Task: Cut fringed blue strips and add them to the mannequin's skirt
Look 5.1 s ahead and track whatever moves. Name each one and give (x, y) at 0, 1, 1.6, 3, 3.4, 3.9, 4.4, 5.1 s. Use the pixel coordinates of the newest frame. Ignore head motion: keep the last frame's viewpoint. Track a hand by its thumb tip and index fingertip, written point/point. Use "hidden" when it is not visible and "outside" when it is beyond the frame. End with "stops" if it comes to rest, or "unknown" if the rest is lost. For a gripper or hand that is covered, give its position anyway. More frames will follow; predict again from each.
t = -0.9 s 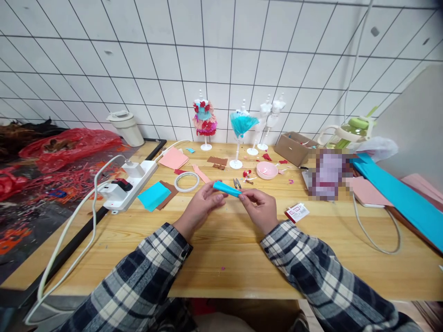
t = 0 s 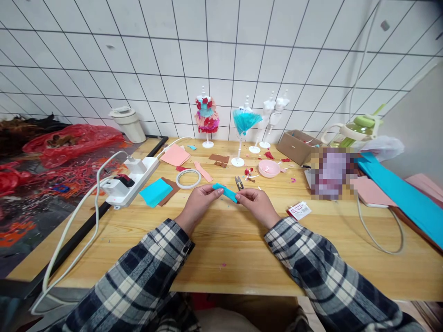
folded blue paper strip: (226, 193) (220, 191) (216, 187) (216, 185) (217, 186) stops
small metal thread snips: (239, 184) (238, 183) (238, 205) (230, 197) (229, 196) (230, 196) (229, 199) (230, 201)
left hand: (226, 191)/(225, 189) (228, 193)/(226, 193) (223, 190)/(221, 190) (225, 190)/(225, 191) (226, 191)/(226, 193) (228, 192)/(227, 194) (228, 192)/(225, 194) (227, 197)/(224, 198)
right hand: (234, 196)/(234, 199) (236, 194)/(234, 185) (244, 212)/(238, 204) (231, 198)/(230, 210) stops

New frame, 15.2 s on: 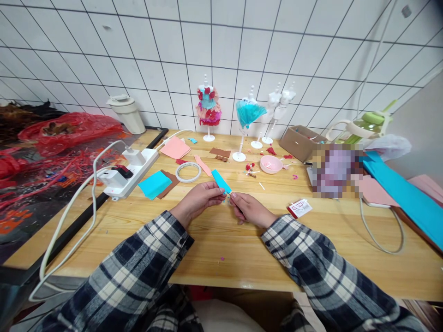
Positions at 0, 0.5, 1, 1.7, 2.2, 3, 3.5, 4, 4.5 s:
small metal thread snips: (231, 198) (232, 196) (234, 201) (232, 197) (231, 197) (231, 197) (237, 193) (243, 190) (247, 185)
right hand: (230, 194)/(233, 206) (230, 192)/(232, 205) (231, 190)/(229, 201) (231, 190)/(232, 204) (230, 191)/(232, 204) (229, 193)/(233, 207) (234, 188)/(231, 196) (229, 195)/(232, 196) (238, 192)/(234, 186)

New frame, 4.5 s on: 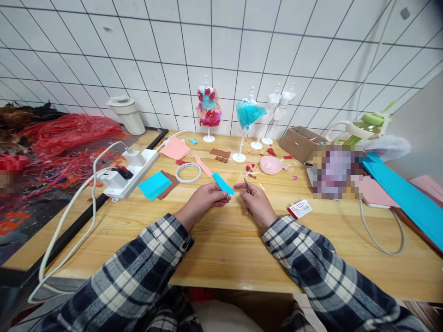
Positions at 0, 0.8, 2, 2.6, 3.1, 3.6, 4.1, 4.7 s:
small metal thread snips: (247, 186) (244, 192) (230, 195) (230, 196) (230, 197) (234, 204) stops
right hand: (239, 193)/(235, 187) (231, 196)/(233, 199) (231, 195)/(229, 205) stops

